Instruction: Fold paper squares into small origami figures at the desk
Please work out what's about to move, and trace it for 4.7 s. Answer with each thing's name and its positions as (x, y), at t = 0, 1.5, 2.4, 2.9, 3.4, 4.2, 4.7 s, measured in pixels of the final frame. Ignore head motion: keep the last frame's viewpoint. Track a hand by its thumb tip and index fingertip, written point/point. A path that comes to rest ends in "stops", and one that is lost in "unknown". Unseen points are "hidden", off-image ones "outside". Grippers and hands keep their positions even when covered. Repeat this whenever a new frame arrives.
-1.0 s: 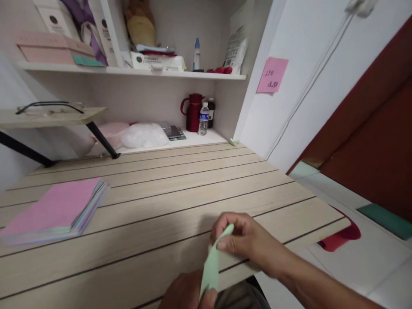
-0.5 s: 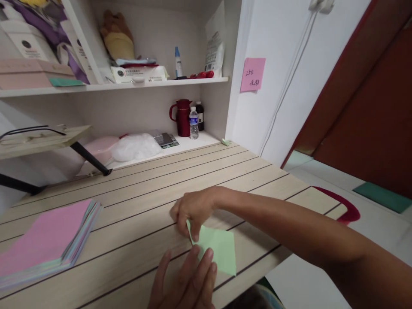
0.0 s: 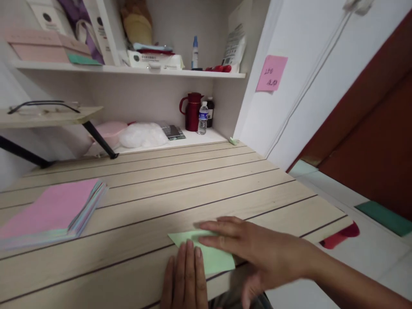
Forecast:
light green folded paper: (205, 250) (195, 227) (197, 225) (193, 226) (186, 210) (182, 176) (178, 178)
right hand: (234, 293)/(201, 239) (200, 224)/(209, 218) (230, 229)/(221, 206) (202, 231)/(198, 216) (189, 212)/(196, 203) (183, 173)/(192, 174) (194, 160)/(186, 165)

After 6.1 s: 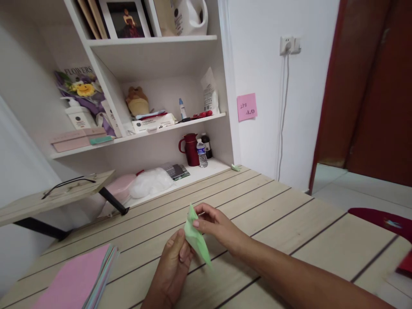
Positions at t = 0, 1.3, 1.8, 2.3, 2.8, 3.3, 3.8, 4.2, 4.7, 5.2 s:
light green folded paper: (196, 237) (199, 232) (209, 242) (201, 244) (203, 246) (204, 248) (208, 250) (208, 252) (207, 251) (205, 255)
left hand: (183, 228)/(183, 249) (185, 227)/(184, 249) (200, 233)/(191, 220) (200, 251)/(191, 227) (201, 265)/(205, 242) (191, 265)/(192, 236) (200, 263)/(210, 249) (195, 269)/(209, 260) (210, 280)/(205, 250) (204, 272)/(204, 242)
right hand: (192, 223)/(192, 219) (195, 237)/(190, 218) (209, 238)/(205, 231) (207, 243)/(203, 235) (214, 248)/(196, 233) (216, 246)/(208, 247) (216, 269)/(208, 252) (212, 258)/(198, 238) (223, 255)/(202, 236) (213, 249)/(202, 242)

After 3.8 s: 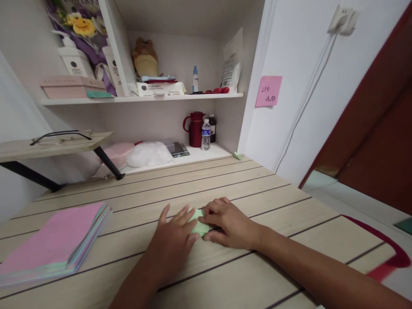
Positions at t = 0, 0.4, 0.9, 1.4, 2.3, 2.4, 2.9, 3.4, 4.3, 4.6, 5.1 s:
left hand: (190, 232)/(202, 222) (185, 237)/(199, 231) (197, 248)/(196, 222) (193, 240)/(196, 215) (194, 227)/(197, 213) (196, 233)/(197, 211) (193, 228)/(197, 208) (196, 227)/(200, 216) (197, 222)/(201, 220) (202, 234)/(199, 220) (195, 218)/(190, 226)
right hand: (205, 240)/(199, 225) (203, 230)/(192, 211) (214, 229)/(197, 209) (206, 222)/(196, 215) (204, 217)/(203, 219) (203, 215)/(204, 219) (209, 223)/(202, 218) (206, 218)/(206, 220) (207, 222)/(202, 219) (205, 215)/(207, 221) (202, 220)/(203, 218)

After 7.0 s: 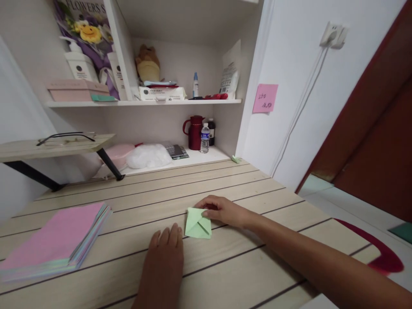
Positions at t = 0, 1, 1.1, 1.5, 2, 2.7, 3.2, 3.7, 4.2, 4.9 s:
light green folded paper: (198, 224) (187, 196) (184, 197) (185, 199) (200, 221) (190, 229) (192, 222) (194, 222) (193, 223) (188, 222)
left hand: (171, 246)/(184, 232) (187, 199)/(188, 195) (192, 204)/(187, 196) (180, 209)/(181, 213) (188, 223)/(193, 228) (174, 229)/(182, 223) (186, 227)/(186, 237) (186, 223)/(184, 231) (188, 224)/(183, 230) (174, 220)/(185, 215)
right hand: (204, 216)/(196, 211) (188, 197)/(197, 197) (186, 200)/(194, 199) (191, 205)/(193, 187) (204, 217)/(197, 217) (198, 229)/(196, 230) (199, 225)/(199, 222) (195, 217)/(200, 221) (200, 222)/(195, 215) (198, 227)/(191, 224)

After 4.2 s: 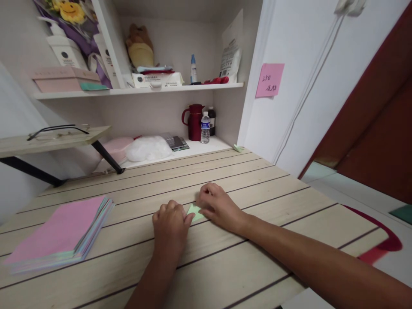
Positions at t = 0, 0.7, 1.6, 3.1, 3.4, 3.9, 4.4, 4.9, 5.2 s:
light green folded paper: (195, 213) (189, 213) (197, 213) (193, 190) (190, 195) (187, 199) (194, 195) (195, 194) (197, 195)
left hand: (189, 214)/(185, 221) (175, 211)/(186, 205) (190, 223)/(194, 218) (176, 199)/(174, 196) (183, 202)/(185, 201) (181, 204)/(184, 206) (184, 201)/(175, 189) (189, 203)/(188, 199) (190, 206)/(189, 196)
right hand: (202, 212)/(196, 206) (200, 217)/(192, 214) (208, 219)/(199, 207) (192, 190)/(199, 190) (192, 193)/(199, 194) (189, 198)/(196, 197) (192, 200)/(198, 197) (194, 203)/(199, 198) (200, 207)/(201, 200)

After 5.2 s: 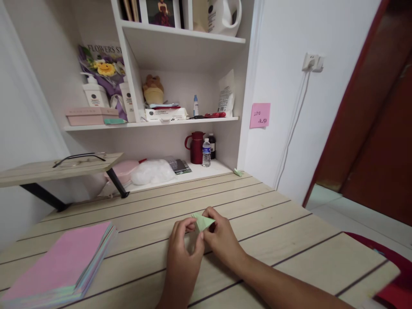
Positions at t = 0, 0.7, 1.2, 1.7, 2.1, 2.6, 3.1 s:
light green folded paper: (203, 222) (197, 226) (196, 231) (196, 230) (199, 240) stops
left hand: (197, 233)/(197, 223) (191, 234)/(193, 224) (188, 237)/(189, 232) (185, 239)/(189, 232) (189, 241)/(194, 239) (189, 248)/(196, 244) (191, 247)/(195, 251)
right hand: (207, 235)/(207, 228) (202, 232)/(204, 233) (204, 237)/(201, 233) (206, 231)/(200, 229) (206, 236)/(199, 232) (209, 244)/(200, 239) (205, 246)/(203, 242)

